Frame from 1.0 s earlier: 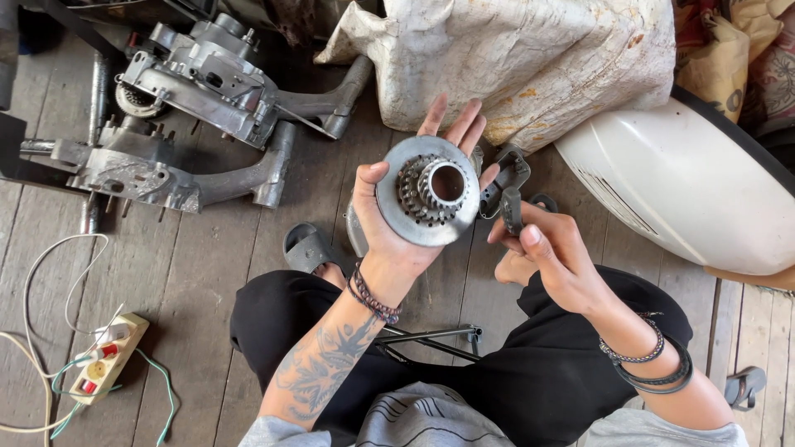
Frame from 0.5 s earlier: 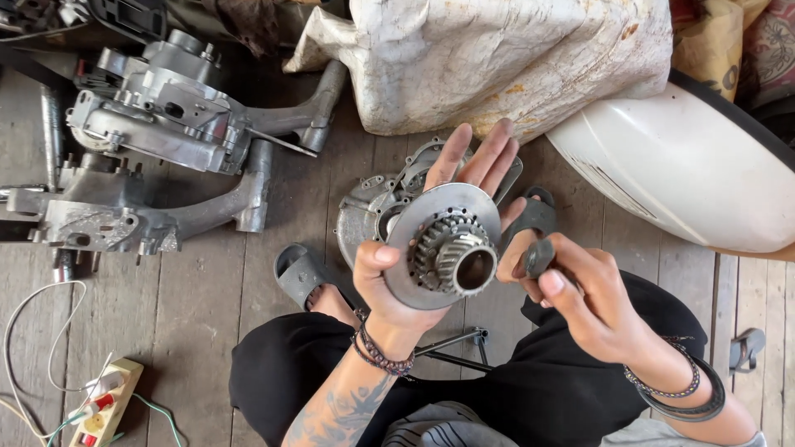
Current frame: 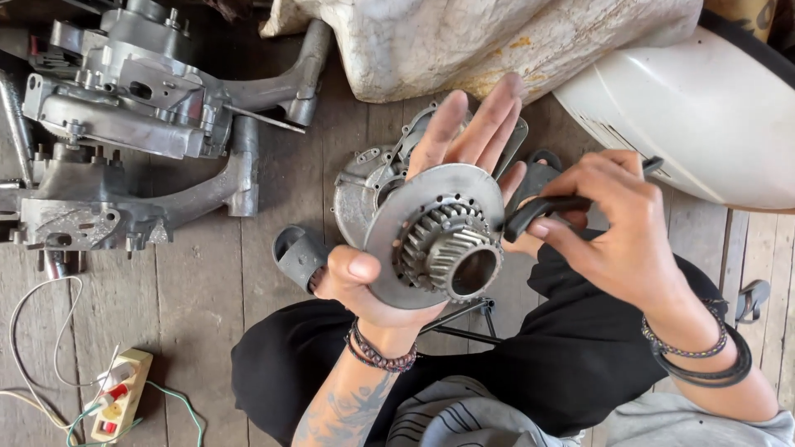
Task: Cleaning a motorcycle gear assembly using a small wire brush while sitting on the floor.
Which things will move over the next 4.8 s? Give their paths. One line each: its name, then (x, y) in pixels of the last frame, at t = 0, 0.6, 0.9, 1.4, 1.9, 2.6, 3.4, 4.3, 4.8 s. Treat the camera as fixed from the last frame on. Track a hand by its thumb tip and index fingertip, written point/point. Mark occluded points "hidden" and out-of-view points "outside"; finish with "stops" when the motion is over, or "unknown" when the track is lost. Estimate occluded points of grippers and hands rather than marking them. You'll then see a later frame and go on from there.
metal gear assembly with round plate: (437, 238) (437, 231) (429, 226) (445, 240) (449, 243) (463, 266) (488, 251) (497, 220) (502, 227)
dark curved hand tool: (553, 206) (547, 214) (531, 208) (526, 224) (529, 243) (534, 244) (604, 222) (574, 211) (562, 217)
left hand: (383, 261)/(464, 99) (392, 237)/(470, 96) (378, 241)/(427, 75) (389, 271)/(448, 101) (405, 273)/(471, 156) (412, 306)/(510, 201) (434, 243)/(518, 121) (515, 207)/(510, 190) (529, 223)/(522, 200)
right hand: (526, 219)/(549, 204) (532, 245)/(532, 220) (507, 225)/(520, 206) (495, 260)/(505, 228) (496, 285)/(511, 248) (518, 271)/(517, 250) (533, 227)/(539, 249) (572, 219)/(577, 168) (558, 215)/(550, 168)

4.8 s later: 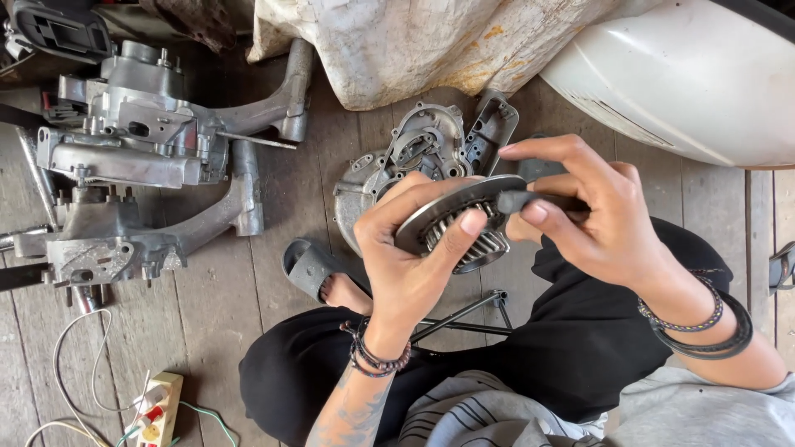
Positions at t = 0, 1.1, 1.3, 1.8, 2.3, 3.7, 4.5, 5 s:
metal gear assembly with round plate: (460, 217) (476, 230) (479, 235) (481, 235) (485, 230) (467, 234) (470, 233) (478, 234)
dark curved hand tool: (527, 201) (548, 193) (541, 211) (551, 203) (555, 208) (522, 200) (532, 196) (540, 203)
left hand: (479, 211)/(480, 189) (523, 249)/(493, 197) (528, 243)/(510, 202) (528, 238)/(513, 201) (523, 235)/(517, 197) (511, 245)/(496, 198) (518, 239)/(498, 189) (518, 241)/(505, 203)
right hand: (521, 199)/(511, 154) (542, 201)/(557, 160) (524, 230)/(551, 175) (533, 222)/(563, 164) (532, 235)/(566, 192) (514, 214)/(537, 202) (511, 211)/(534, 190) (520, 223)/(543, 193)

